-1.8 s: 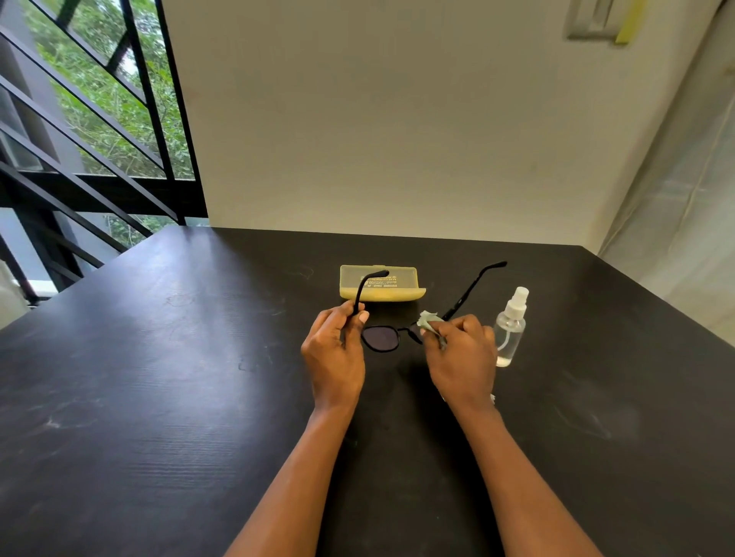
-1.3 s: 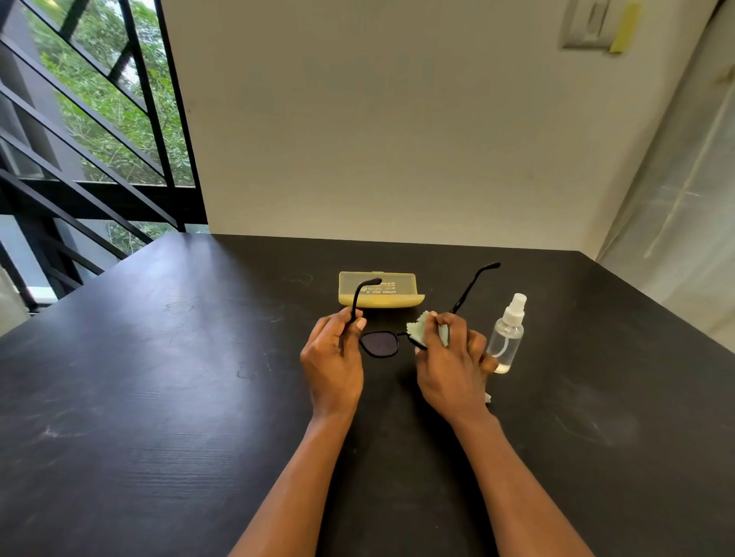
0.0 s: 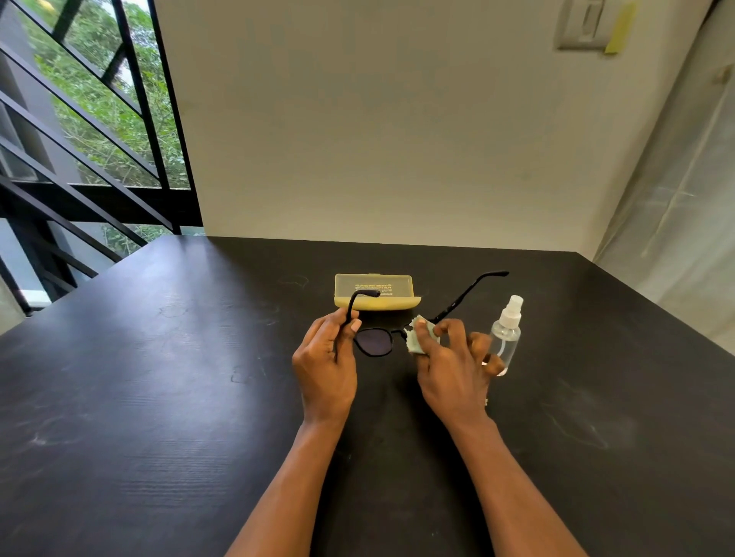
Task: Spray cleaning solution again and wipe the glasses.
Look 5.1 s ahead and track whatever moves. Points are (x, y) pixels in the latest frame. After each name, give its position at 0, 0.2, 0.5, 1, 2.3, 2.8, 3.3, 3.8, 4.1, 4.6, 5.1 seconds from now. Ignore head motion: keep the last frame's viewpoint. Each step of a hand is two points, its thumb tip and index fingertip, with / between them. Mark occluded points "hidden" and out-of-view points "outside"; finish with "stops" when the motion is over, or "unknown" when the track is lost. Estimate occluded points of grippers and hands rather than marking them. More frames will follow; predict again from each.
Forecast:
right hand: (418, 351)/(419, 312) (421, 365)/(410, 327) (425, 372)/(416, 338) (424, 366)/(437, 328) (415, 348)/(412, 310) (427, 360)/(427, 332) (424, 351)/(411, 314) (426, 369)/(427, 340) (417, 347)/(426, 306) (420, 369)/(417, 343) (415, 346)/(423, 306)

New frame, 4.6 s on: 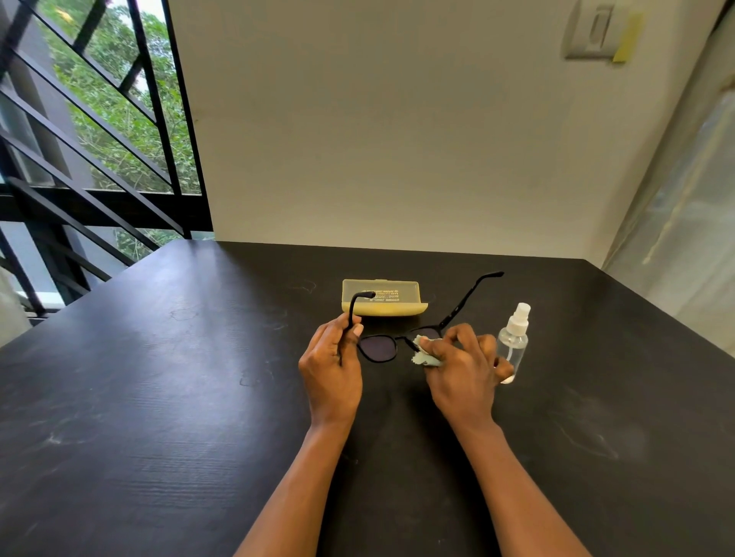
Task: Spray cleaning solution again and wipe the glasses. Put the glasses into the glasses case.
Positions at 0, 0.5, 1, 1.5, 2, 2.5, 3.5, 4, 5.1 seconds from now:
black-framed glasses: (401, 340) (403, 338) (400, 338) (395, 335) (387, 325) (384, 324) (389, 335) (394, 346) (396, 345)
light green cleaning cloth: (425, 353) (428, 340) (422, 349) (426, 350) (437, 364) (427, 368) (398, 431) stops
left hand: (355, 325)/(353, 307) (357, 326)/(353, 307) (352, 325)/(347, 306) (345, 322)/(341, 307) (335, 319)/(329, 303) (330, 318)/(321, 302) (332, 320)/(321, 304) (344, 328)/(327, 298) (354, 338)/(350, 320)
right hand: (426, 375)/(424, 349) (422, 352)/(430, 312) (433, 363)/(415, 332) (431, 354)/(427, 349) (442, 333)/(449, 333) (444, 329)/(424, 345) (440, 322)/(440, 323) (446, 323)/(443, 306) (448, 326)/(443, 312)

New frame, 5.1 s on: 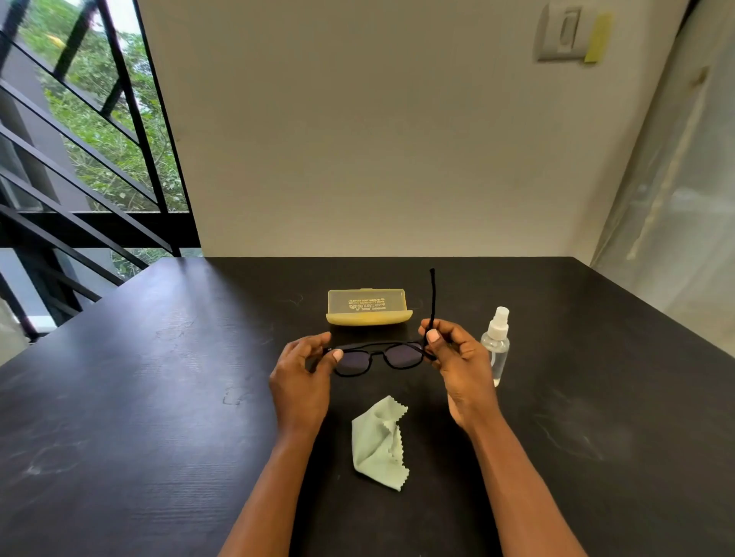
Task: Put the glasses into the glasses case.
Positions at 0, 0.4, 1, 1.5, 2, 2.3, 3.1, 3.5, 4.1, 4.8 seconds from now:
black-framed glasses: (378, 355) (372, 351) (376, 356) (368, 348) (366, 352) (399, 326) (379, 339) (383, 355) (371, 308) (369, 299)
left hand: (335, 351)/(330, 333) (322, 349)/(319, 337) (326, 344)/(324, 334) (332, 342)/(330, 335) (350, 345)/(353, 331) (338, 341)/(339, 330) (334, 352)/(331, 337) (336, 360)/(333, 344) (331, 303)/(331, 295) (334, 298)/(331, 292)
right hand: (429, 334)/(423, 319) (424, 334)/(419, 316) (427, 353)/(410, 337) (351, 370)/(368, 320) (355, 369)/(361, 327) (381, 341)/(396, 303) (414, 333)/(409, 321) (420, 350)/(420, 335) (403, 308)/(402, 302) (399, 294)/(399, 291)

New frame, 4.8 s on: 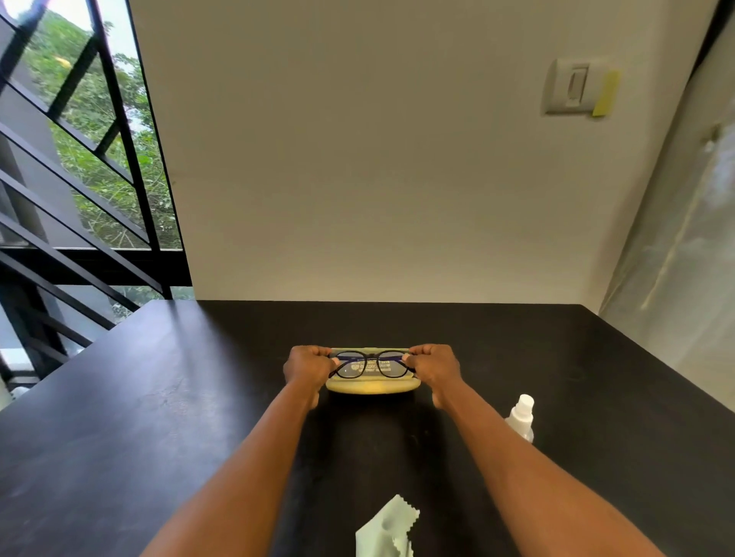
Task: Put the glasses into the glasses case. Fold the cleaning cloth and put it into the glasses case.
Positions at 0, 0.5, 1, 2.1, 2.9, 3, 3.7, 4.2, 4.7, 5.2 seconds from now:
black-framed glasses: (372, 363) (372, 374) (372, 382) (373, 385) (372, 386) (372, 386) (372, 376) stops
left hand: (335, 361)/(331, 353) (335, 374)/(332, 367) (336, 375)/(331, 370) (338, 381)/(330, 372) (339, 386)/(332, 376) (340, 387)/(331, 375) (332, 374)/(334, 379) (323, 368)/(324, 372) (398, 486)/(395, 477) (382, 481)/(383, 479)
right hand: (405, 358)/(405, 355) (405, 372)/(406, 363) (407, 380)/(407, 371) (409, 382)/(401, 371) (401, 389)/(406, 369) (401, 389)/(407, 368) (409, 368)/(408, 381) (417, 359)/(418, 353) (398, 462)/(413, 476) (392, 480)/(396, 486)

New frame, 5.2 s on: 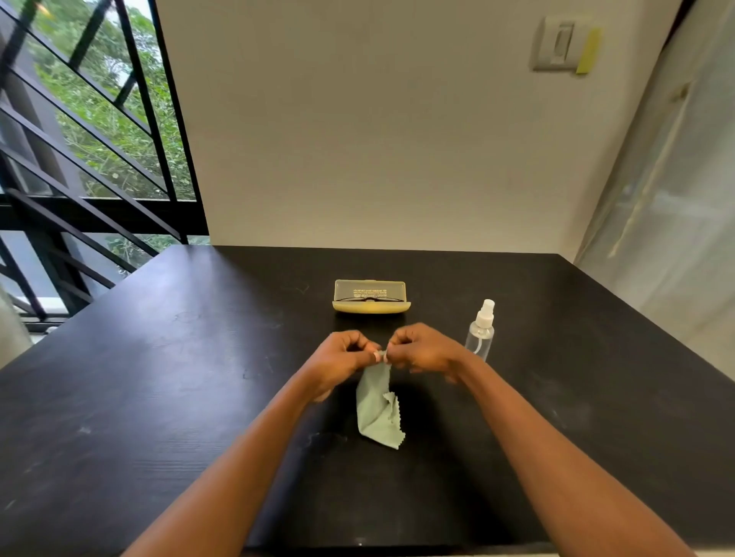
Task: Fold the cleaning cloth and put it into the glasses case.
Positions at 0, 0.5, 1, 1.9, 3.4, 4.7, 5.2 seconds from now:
light green cleaning cloth: (379, 403) (365, 348) (374, 345) (373, 302) (367, 371) (365, 365) (367, 372)
left hand: (377, 359)/(377, 356) (377, 306)/(375, 296) (379, 304)/(369, 303) (334, 280)/(336, 278) (342, 388)/(340, 386) (333, 381)/(340, 379) (339, 394)/(344, 397)
right hand: (385, 358)/(387, 360) (386, 295)/(393, 289) (376, 287)/(372, 277) (406, 257)/(402, 248) (396, 388)/(403, 388) (405, 388)/(398, 385) (410, 398)/(411, 401)

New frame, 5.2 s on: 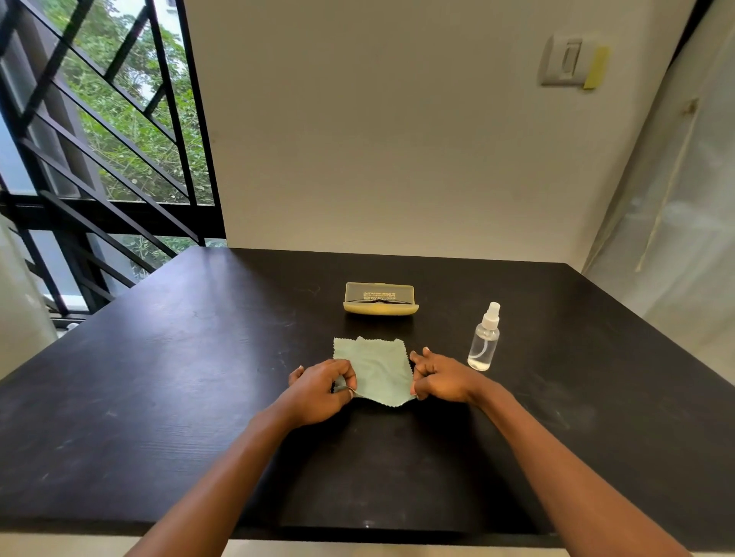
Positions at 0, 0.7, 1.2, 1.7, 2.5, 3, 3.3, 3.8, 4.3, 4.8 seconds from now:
light green cleaning cloth: (376, 370) (377, 369) (375, 361) stops
left hand: (349, 389)/(354, 391) (349, 382)/(353, 382) (340, 360)/(342, 348) (346, 339)/(351, 330) (338, 332)/(337, 322) (339, 337)/(329, 328) (352, 344)/(348, 340) (347, 363)/(344, 344) (335, 357)/(340, 340) (346, 366)/(359, 367)
right hand: (417, 394)/(418, 397) (414, 394)/(410, 394) (414, 358)/(407, 354) (412, 349)/(407, 348) (409, 332)/(404, 329) (407, 336)/(411, 333) (403, 340)/(400, 339) (411, 353)/(403, 340) (414, 356)/(404, 345) (413, 364)/(402, 356)

